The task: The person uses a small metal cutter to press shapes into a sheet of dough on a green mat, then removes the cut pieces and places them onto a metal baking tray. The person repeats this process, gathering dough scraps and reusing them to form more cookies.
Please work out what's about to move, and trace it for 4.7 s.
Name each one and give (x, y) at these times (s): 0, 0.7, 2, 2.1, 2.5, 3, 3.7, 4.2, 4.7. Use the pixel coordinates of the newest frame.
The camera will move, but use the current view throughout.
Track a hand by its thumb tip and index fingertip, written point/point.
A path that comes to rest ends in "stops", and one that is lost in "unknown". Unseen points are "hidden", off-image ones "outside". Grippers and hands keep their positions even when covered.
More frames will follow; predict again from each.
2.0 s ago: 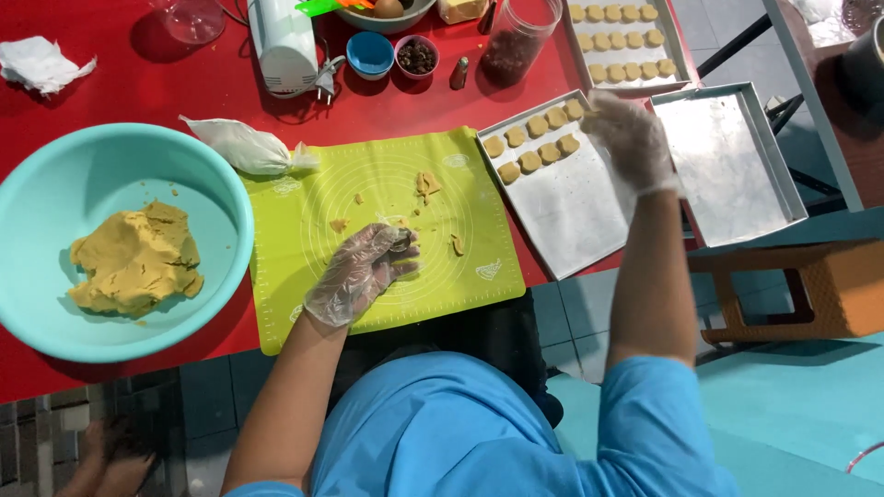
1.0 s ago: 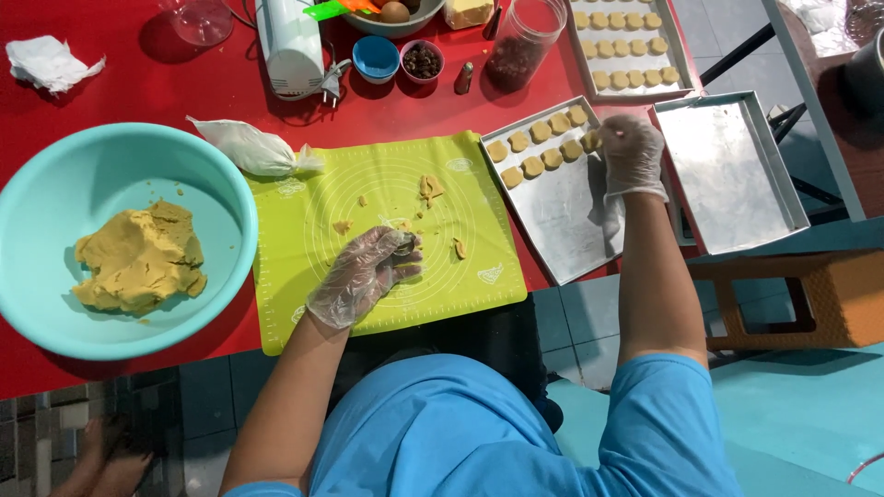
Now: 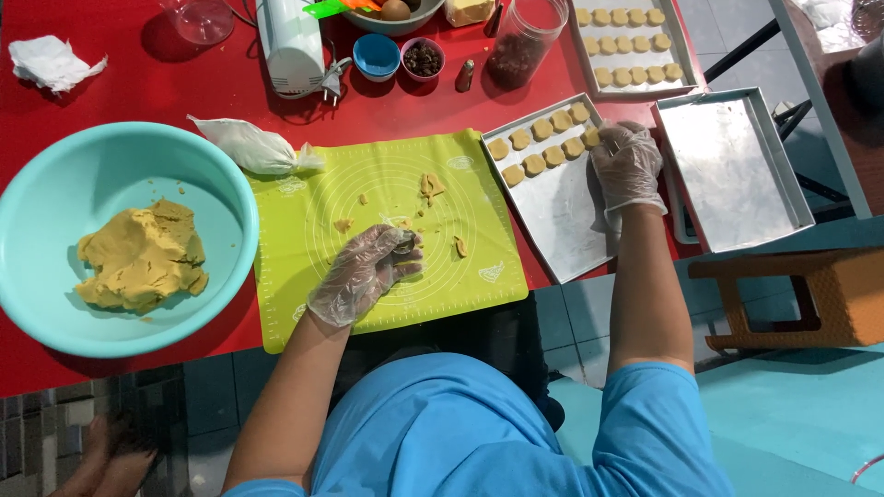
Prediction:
small metal cookie cutter: (405, 242) (344, 226) (360, 246) stops
left hand: (397, 230)/(400, 237) (342, 201)/(349, 216) (404, 265)/(362, 210) (406, 266)/(362, 209) (406, 267)/(362, 208) (406, 264)/(362, 206) (403, 263)/(362, 212) (405, 269)/(363, 210) (320, 223)/(319, 207)
right hand: (597, 145)/(600, 132) (449, 251)/(443, 239) (420, 227)/(420, 211) (420, 230)/(420, 214) (429, 230)/(421, 224) (429, 246)/(418, 237) (388, 238)/(386, 239) (403, 258)/(389, 243) (374, 275)/(364, 271)

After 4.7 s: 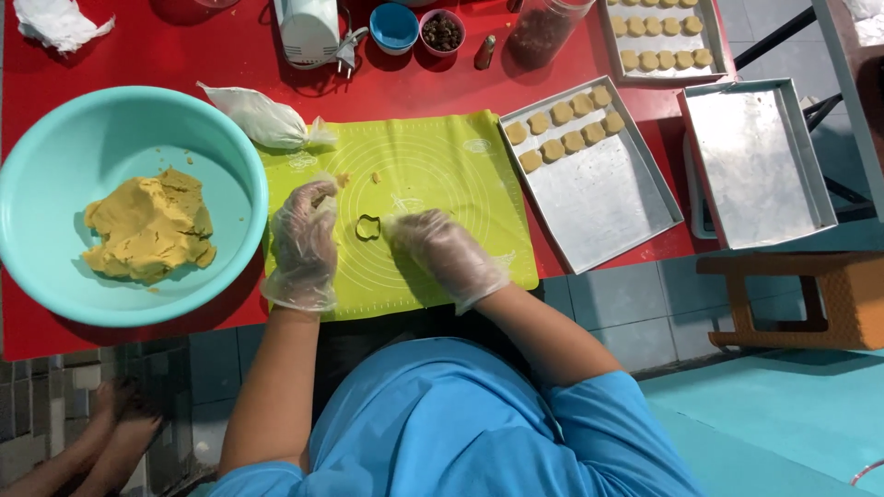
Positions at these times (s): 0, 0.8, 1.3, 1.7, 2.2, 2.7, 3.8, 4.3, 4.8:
small metal cookie cutter: (367, 228) (364, 230) (384, 211) (402, 212) (391, 215) stops
small clump of dough scraps: hidden (430, 191) (464, 203) (441, 199) (401, 212) hidden (394, 211) stops
left hand: (332, 202)/(332, 186) (365, 241)/(370, 215) (397, 214)/(378, 190) (418, 228)/(390, 187) (401, 228)/(392, 207) (398, 220)/(391, 211) (401, 224)/(393, 203) stops
right hand: (386, 257)/(376, 253) (405, 199)/(413, 185) (458, 185)/(474, 173) (437, 204)/(446, 179) (404, 212)/(389, 201) (384, 205)/(388, 212) (382, 221)/(388, 225) (394, 233)/(391, 220) (408, 243)/(395, 214)

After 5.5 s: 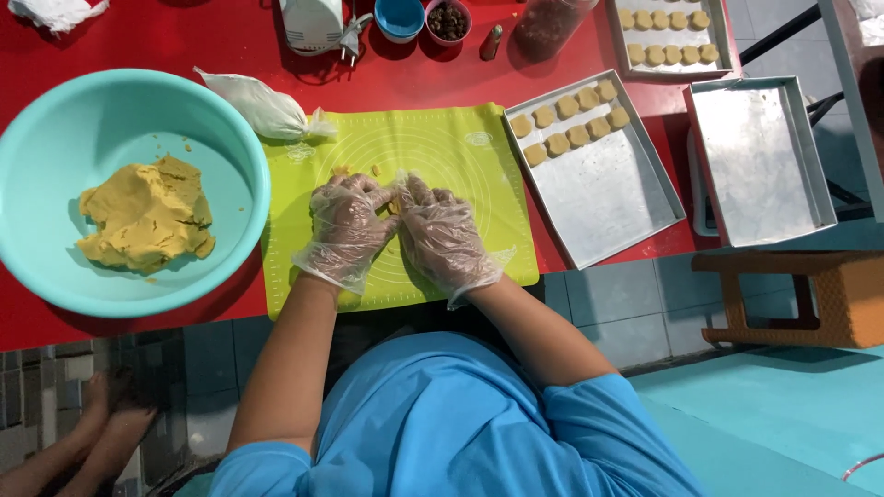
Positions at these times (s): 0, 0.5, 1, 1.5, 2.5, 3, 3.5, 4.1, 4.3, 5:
small metal cookie cutter: (394, 207) (398, 205) (402, 207) (401, 210) (394, 210) (380, 223) (377, 223) (370, 215) stops
left hand: (402, 217)/(395, 194) (399, 217)/(395, 197) (404, 219)/(395, 199) (404, 221)/(401, 188) (408, 227)/(399, 212) (392, 225)/(392, 220) (383, 230)/(386, 209) (364, 223)/(378, 205) stops
right hand: (400, 233)/(393, 194) (399, 233)/(400, 182) (412, 239)/(419, 193) (409, 225)/(404, 190) (409, 218)/(402, 194) (412, 219)/(401, 191) (417, 222)/(398, 179) (418, 223)/(394, 185) (399, 227)/(394, 210) (407, 223)/(395, 201)

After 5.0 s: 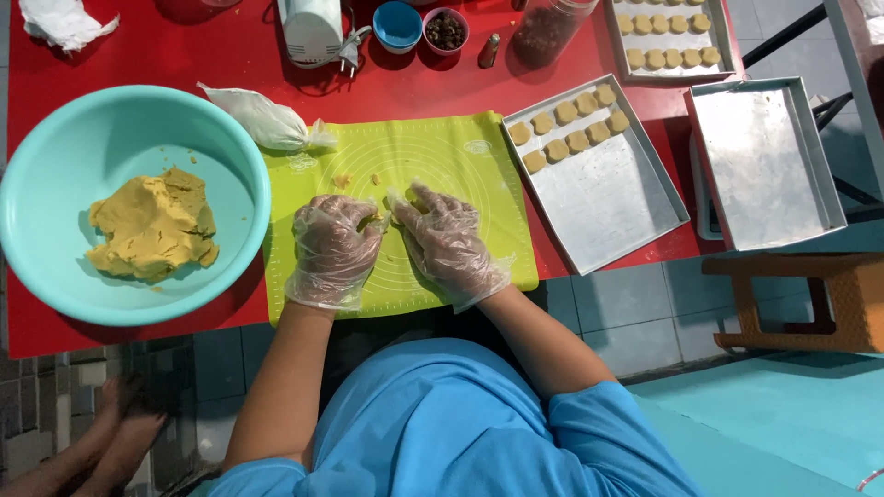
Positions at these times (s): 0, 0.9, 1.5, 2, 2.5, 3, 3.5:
left hand: (366, 225)/(376, 209) (369, 225)/(378, 211) (396, 243)/(401, 210) (395, 245)/(390, 211) (393, 249)/(390, 216) (395, 247)/(388, 214) (405, 247)/(393, 191)
right hand: (405, 230)/(393, 209) (403, 244)/(401, 205) (410, 244)/(410, 187) (410, 243)/(397, 211) (407, 244)/(393, 200) (409, 252)/(389, 201) (407, 237)/(408, 194)

